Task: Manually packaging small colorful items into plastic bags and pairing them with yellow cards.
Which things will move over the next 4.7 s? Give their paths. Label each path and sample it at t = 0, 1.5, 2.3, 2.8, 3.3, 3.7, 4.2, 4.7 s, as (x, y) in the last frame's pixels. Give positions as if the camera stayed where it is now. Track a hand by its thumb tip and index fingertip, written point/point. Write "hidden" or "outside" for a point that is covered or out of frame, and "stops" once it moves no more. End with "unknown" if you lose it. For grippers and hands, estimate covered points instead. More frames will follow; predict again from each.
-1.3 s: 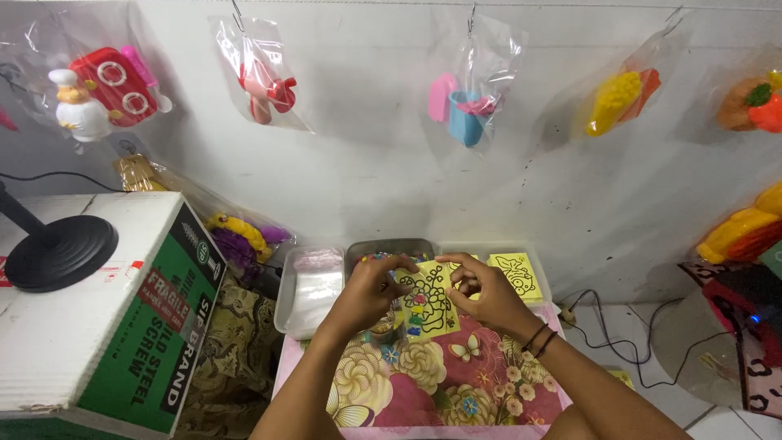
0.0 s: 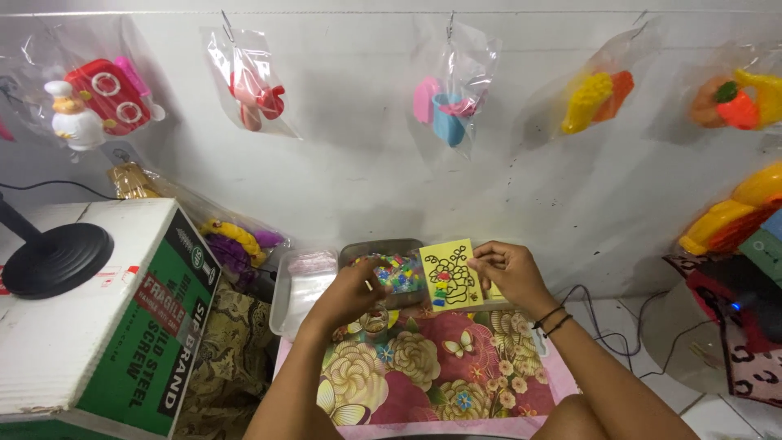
bagged yellow picture card with colorful pieces: (451, 275) outside outside (587, 384) (571, 366) stops
left hand: (385, 292)/(390, 268) (355, 320)/(360, 313) (333, 321)/(339, 313) unknown
right hand: (475, 262)/(472, 257) outside outside (601, 376)/(596, 379) (566, 373)/(579, 362) (555, 384)/(559, 367) (578, 368)/(584, 346) (531, 261)/(530, 242)

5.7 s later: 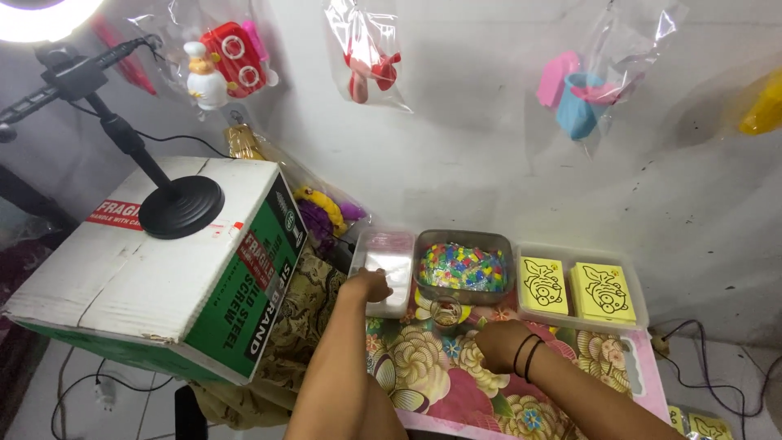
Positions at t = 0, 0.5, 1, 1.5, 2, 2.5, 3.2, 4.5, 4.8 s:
small clear plastic bag: hidden hidden (412, 244) (511, 264) (502, 279) (519, 253) (513, 266) (503, 265) (504, 279)
yellow card with fish drawing: (602, 292) (602, 292) (602, 292) (602, 292) (602, 292) (602, 292) (602, 292) (603, 283) (615, 282)
left hand: (389, 288)/(379, 273) (389, 275)/(379, 277) (413, 246)/(414, 244) (490, 288)/(488, 281) (506, 285)/(506, 279) (504, 273)/(499, 269) (496, 278)/(487, 282) (485, 278)/(475, 279) (483, 279)/(474, 277)
right hand: (489, 363)/(497, 355) (490, 358)/(495, 350) (470, 295)/(481, 288) (507, 270)/(505, 266) (515, 279)/(516, 271) (545, 252)/(541, 234) (540, 264)/(535, 287) (610, 282)/(604, 286) (634, 260)/(623, 264)

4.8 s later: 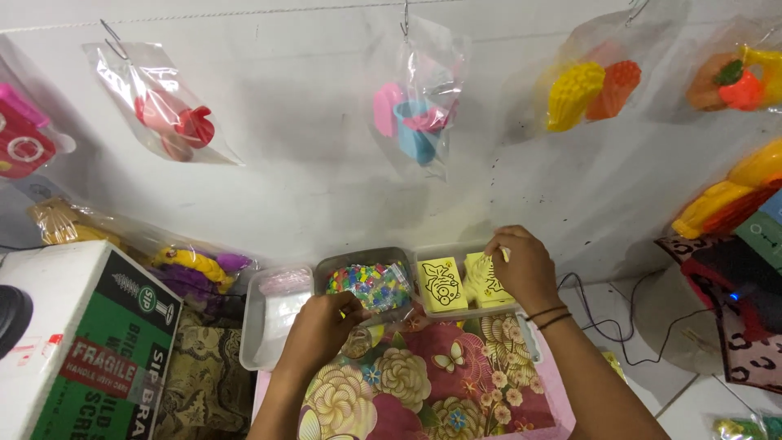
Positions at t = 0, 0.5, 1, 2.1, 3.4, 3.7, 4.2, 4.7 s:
small clear plastic bag: (386, 310) (386, 308) (378, 316) (399, 321) (422, 326) (421, 327) (423, 331) (421, 320)
yellow card with fish drawing: (490, 276) (456, 279) (446, 288) (412, 321) (404, 346) (402, 349) (386, 357) (370, 346)
left hand: (366, 318)/(357, 317) (365, 316)/(356, 317) (363, 323)/(361, 324) (378, 340)/(388, 326) (388, 338)/(386, 330) (390, 339)/(388, 331) (391, 343)/(388, 335) (372, 329)/(372, 319)
right hand: (497, 255)/(490, 260) (477, 287)/(455, 243) (451, 283)/(448, 259) (417, 313)/(413, 295) (423, 339)/(433, 338) (429, 341)/(427, 337) (413, 351)/(423, 338) (398, 323)/(407, 325)

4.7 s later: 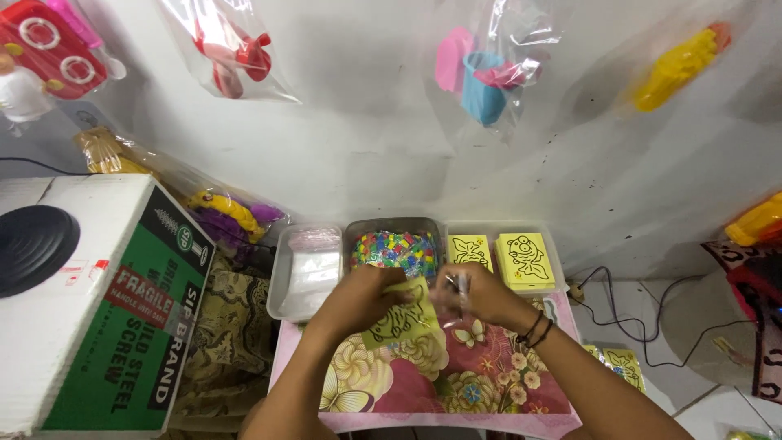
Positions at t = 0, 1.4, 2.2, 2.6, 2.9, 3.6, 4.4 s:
small clear plastic bag: (455, 297) (388, 302) (408, 301) (415, 308) (420, 306) (422, 304) (456, 282)
yellow card with fish drawing: (401, 317) (338, 301) (355, 296) (366, 299) (365, 301) (369, 303) (397, 314)
left hand: (406, 300)/(405, 290) (341, 285)/(336, 281) (353, 282)/(349, 276) (365, 284)/(361, 280) (364, 285)/(360, 282) (369, 289)/(364, 286) (401, 296)/(394, 292)
right hand: (431, 297)/(439, 301) (396, 313)/(400, 316) (435, 315)/(435, 309) (442, 320)/(440, 315) (447, 323)/(446, 323) (450, 321)/(448, 324) (483, 286)/(478, 282)

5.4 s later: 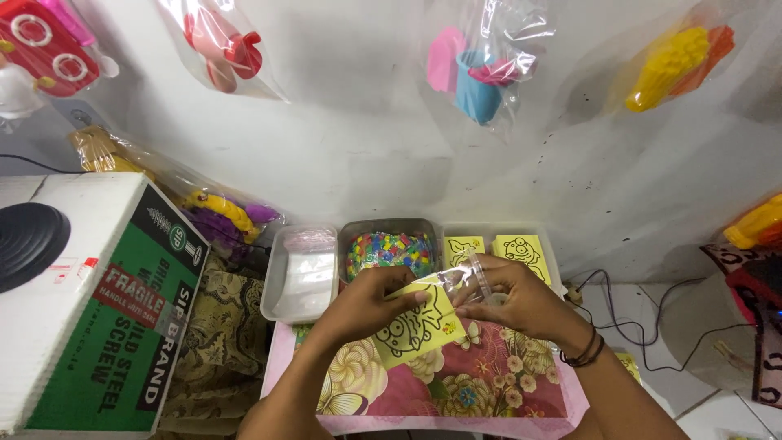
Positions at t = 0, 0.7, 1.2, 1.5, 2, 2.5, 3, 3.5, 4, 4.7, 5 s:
small clear plastic bag: (459, 284) (457, 299) (458, 294) (462, 296) (445, 255) (439, 250) (443, 255) (451, 262) (457, 265) (409, 245) (399, 238)
yellow card with fish drawing: (415, 321) (414, 320) (414, 318) (415, 316) (412, 304) (409, 302) (409, 303) (407, 305) (406, 307) (356, 282) (348, 284)
left hand: (421, 299)/(415, 302) (426, 324)/(415, 295) (426, 324)/(415, 292) (429, 324)/(417, 293) (427, 316)/(411, 286) (425, 306)/(407, 277) (422, 307)/(405, 278) (424, 310)/(408, 280) (422, 309)/(405, 280) (375, 287)/(355, 245) (363, 289)/(346, 251)
right hand: (459, 311)/(456, 307) (457, 313)/(451, 303) (464, 294)/(462, 290) (458, 308)/(456, 305) (504, 247)/(455, 268) (482, 261)/(449, 277) (467, 289)/(452, 290) (459, 297)/(445, 291) (461, 298)/(446, 299) (444, 265)/(432, 263) (409, 291)/(407, 279)

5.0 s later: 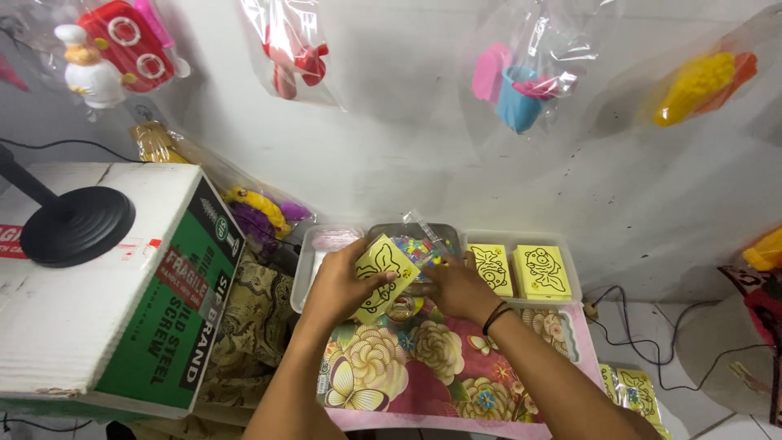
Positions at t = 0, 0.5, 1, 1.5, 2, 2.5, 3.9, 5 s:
small clear plastic bag: (422, 240) (424, 244) (423, 241) (424, 242) (425, 243) (427, 244) (482, 266) (487, 286)
yellow card with fish drawing: (380, 277) (377, 276) (378, 278) (382, 278) (383, 278) (385, 277) (417, 298) (440, 316)
small packet of colorful pieces: hidden hidden hidden hidden hidden (436, 262) (491, 270) (457, 299)
left hand: (395, 282)/(378, 246) (389, 282)/(374, 249) (392, 283)/(376, 257) (395, 284)/(378, 255) (394, 283)/(380, 258) (395, 283)/(380, 258) (429, 308)/(416, 280) (450, 303)/(443, 297)
right hand: (429, 291)/(427, 279) (422, 296)/(415, 269) (441, 282)/(423, 277) (430, 296)/(422, 265) (430, 288)/(431, 288) (448, 264)/(449, 258) (508, 266)/(500, 255) (475, 294)/(484, 281)

